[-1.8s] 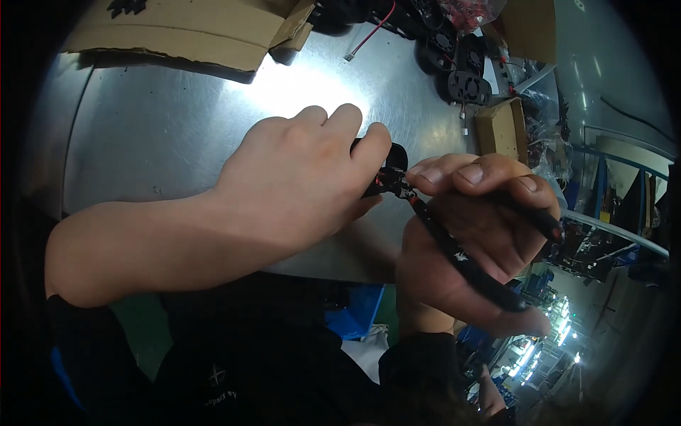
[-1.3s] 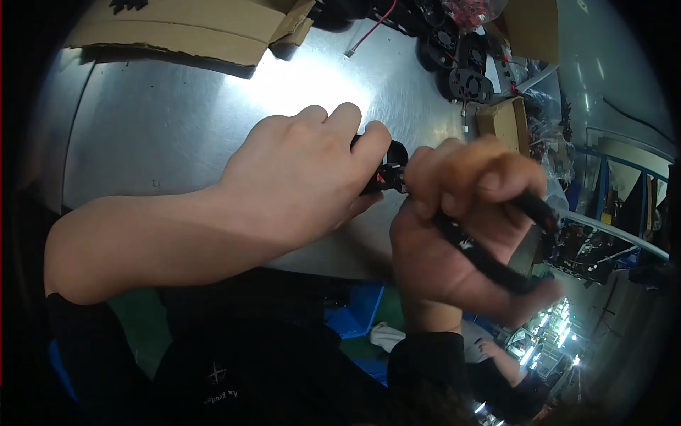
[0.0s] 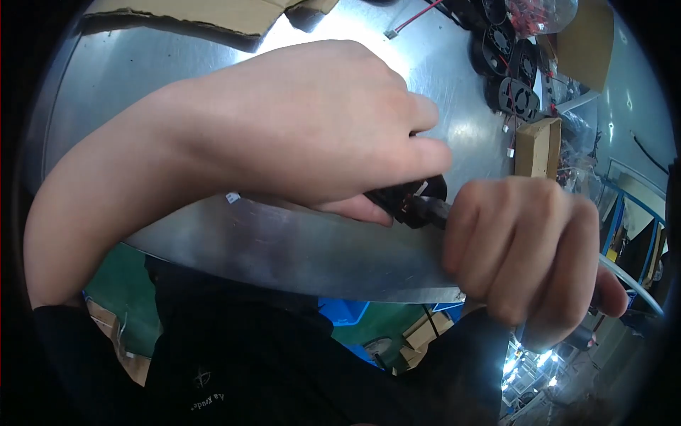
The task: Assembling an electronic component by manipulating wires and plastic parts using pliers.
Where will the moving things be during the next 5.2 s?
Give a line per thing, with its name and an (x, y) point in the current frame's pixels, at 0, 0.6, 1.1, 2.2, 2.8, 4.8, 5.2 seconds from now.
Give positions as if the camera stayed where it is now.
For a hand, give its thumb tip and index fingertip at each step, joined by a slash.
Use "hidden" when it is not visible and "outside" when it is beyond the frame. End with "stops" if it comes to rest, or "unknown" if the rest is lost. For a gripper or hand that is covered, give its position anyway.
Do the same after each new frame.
black-handled cutting pliers: (438, 213) (479, 233) (461, 239) (467, 240) (478, 241) (460, 296) (480, 155)
black oval fan housing: (402, 198) (420, 185) (425, 186) (416, 177) (414, 182) hidden hidden
black oval fan housing with red wire: (516, 98) (516, 98) (516, 98) (516, 98) (516, 98) (568, 94) outside
left hand: (373, 199)/(410, 154) (378, 195)/(428, 154) (377, 201)/(426, 151) (381, 202)/(419, 143) (388, 204)/(425, 150) (542, 90)/(566, 64) outside/(393, 8)
right hand: (637, 297)/(529, 330) (556, 386)/(569, 278) (527, 410)/(539, 295) (514, 408)/(551, 290) (533, 396)/(565, 292) (473, 166)/(348, 251) (416, 171)/(455, 90)

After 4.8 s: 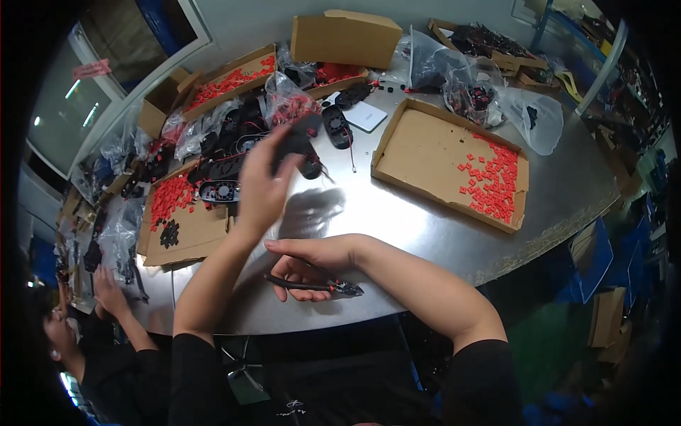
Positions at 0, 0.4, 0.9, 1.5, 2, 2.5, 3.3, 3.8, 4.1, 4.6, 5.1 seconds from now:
black-handled cutting pliers: (317, 283) (308, 217) (325, 204) (344, 190) stops
black oval fan housing with red wire: (295, 144) (231, 215) (316, 262) (320, 261) (295, 229) (273, 260) (282, 243) (283, 256) (275, 252) (284, 254) (304, 246)
small red switch component: hidden hidden hidden hidden (315, 198) (278, 237) (292, 240) (290, 249) (286, 247) (280, 243) (293, 237)
left hand: (292, 161)/(287, 132) (207, 205)/(241, 212) (290, 294)/(311, 273) (294, 293)/(314, 279) (277, 246)/(287, 214) (283, 275)/(275, 217) (265, 256)/(275, 213) (272, 273)/(272, 223) (282, 269)/(271, 221) (287, 270)/(266, 218) (293, 272)/(260, 235)
right hand: (268, 237)/(286, 300) (301, 249)/(298, 200) (262, 217)/(251, 205) (222, 223)/(215, 219) (313, 199)/(315, 186) (278, 242)/(274, 231) (285, 248)/(291, 237) (282, 256)/(282, 243) (277, 252)/(277, 236) (283, 248)/(283, 234) (292, 242)/(294, 228)

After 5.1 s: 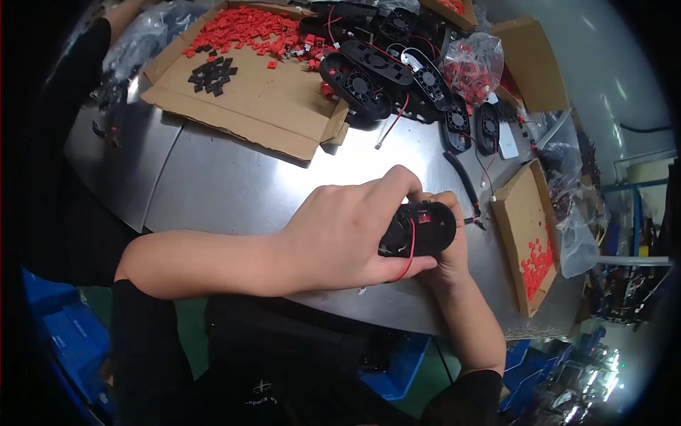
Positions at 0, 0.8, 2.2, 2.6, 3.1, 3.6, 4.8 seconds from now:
black oval fan housing with red wire: (417, 229) (417, 220) (380, 211) (376, 224) (383, 224) (406, 221) (397, 219)
small red switch component: (424, 217) (419, 212) (388, 203) (384, 216) (388, 213) hidden hidden
left hand: (418, 267)/(407, 196) (418, 255)/(401, 200) (377, 235)/(380, 192) (372, 250)/(376, 205) (377, 249)/(380, 208) (395, 245)/(404, 207) (393, 245)/(392, 204)
right hand: (423, 225)/(425, 206) (421, 221)/(432, 213) (409, 210)/(403, 179) (405, 224)/(397, 187) (414, 217)/(408, 188) (433, 159)/(430, 132) (439, 187)/(449, 182)

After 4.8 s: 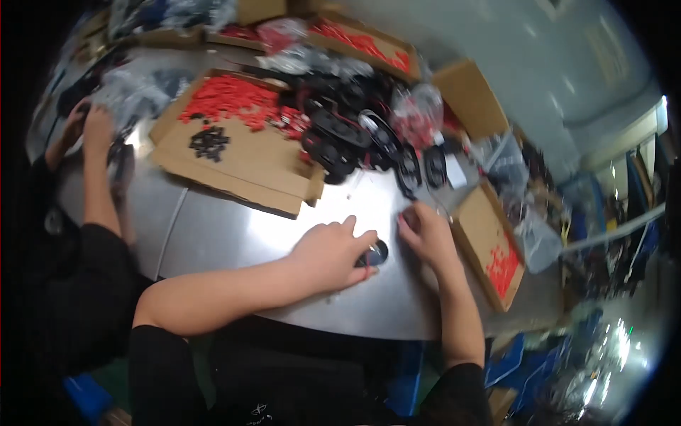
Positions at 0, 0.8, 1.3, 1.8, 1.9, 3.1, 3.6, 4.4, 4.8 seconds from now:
black-handled cutting pliers: (408, 194) (408, 194) (408, 194) (408, 194) (408, 194) (408, 194) (422, 230) (376, 238) (367, 242)
right hand: (399, 224)/(407, 218) (390, 231)/(393, 221) (395, 235)/(395, 229) (376, 255)/(377, 245) (377, 255)/(377, 244) (385, 262)/(378, 245) (412, 251)/(414, 202) (476, 275)/(419, 196) (453, 286)/(413, 200)

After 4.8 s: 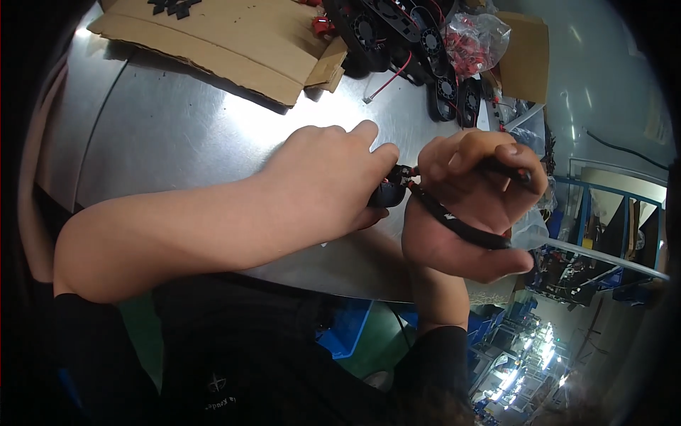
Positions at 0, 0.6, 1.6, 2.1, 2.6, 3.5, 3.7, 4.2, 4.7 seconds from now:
black-handled cutting pliers: (426, 186) (440, 189) (420, 174) (469, 187) (441, 211) (453, 223) (446, 256) (413, 285) (467, 221)
left hand: (369, 208)/(373, 164) (369, 211)/(364, 171) (351, 201)/(360, 167) (364, 208)/(363, 166) (370, 213)/(364, 174) (371, 202)/(369, 182) (373, 210)/(372, 175) (371, 209)/(366, 175) (369, 218)/(367, 176)
right hand: (531, 302)/(509, 146) (568, 233)/(472, 183) (555, 167)/(492, 213) (579, 245)/(535, 187) (504, 339)/(488, 232) (539, 278)/(473, 181) (492, 339)/(452, 206) (389, 353)/(411, 234) (537, 289)/(502, 216)

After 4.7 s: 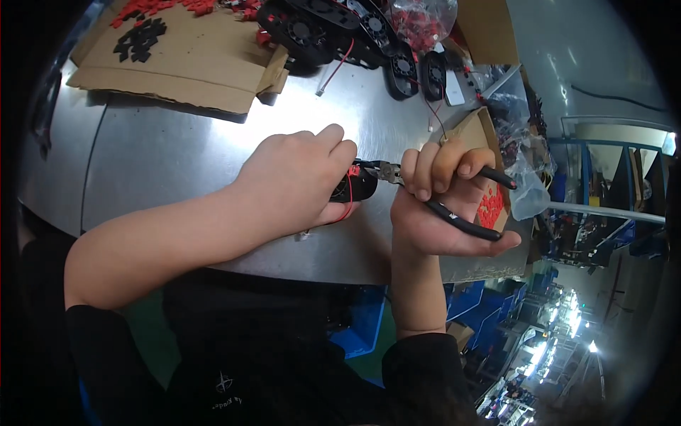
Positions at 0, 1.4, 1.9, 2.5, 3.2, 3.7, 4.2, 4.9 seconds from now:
black-handled cutting pliers: (415, 183) (405, 196) (401, 189) (361, 154) (444, 141) (392, 143) (380, 149) (365, 151)
black oval fan housing with red wire: (354, 182) (350, 179) (361, 176) (348, 153) (343, 168) (336, 179) stops
small red plastic clip: (353, 170) (344, 170) hidden hidden (346, 158) (335, 166) (332, 168) hidden
left hand: (343, 204)/(331, 164) (341, 197)/(324, 166) (355, 194)/(337, 160) (342, 155)/(332, 128) (343, 196)/(328, 151) (333, 201)/(312, 164) stops
right hand: (527, 248)/(467, 176) (499, 277)/(439, 185) (476, 273)/(446, 138) (311, 226)/(465, 113) (556, 162)/(529, 86) (525, 212)/(451, 106) (526, 188)/(446, 89) (419, 222)/(395, 87)

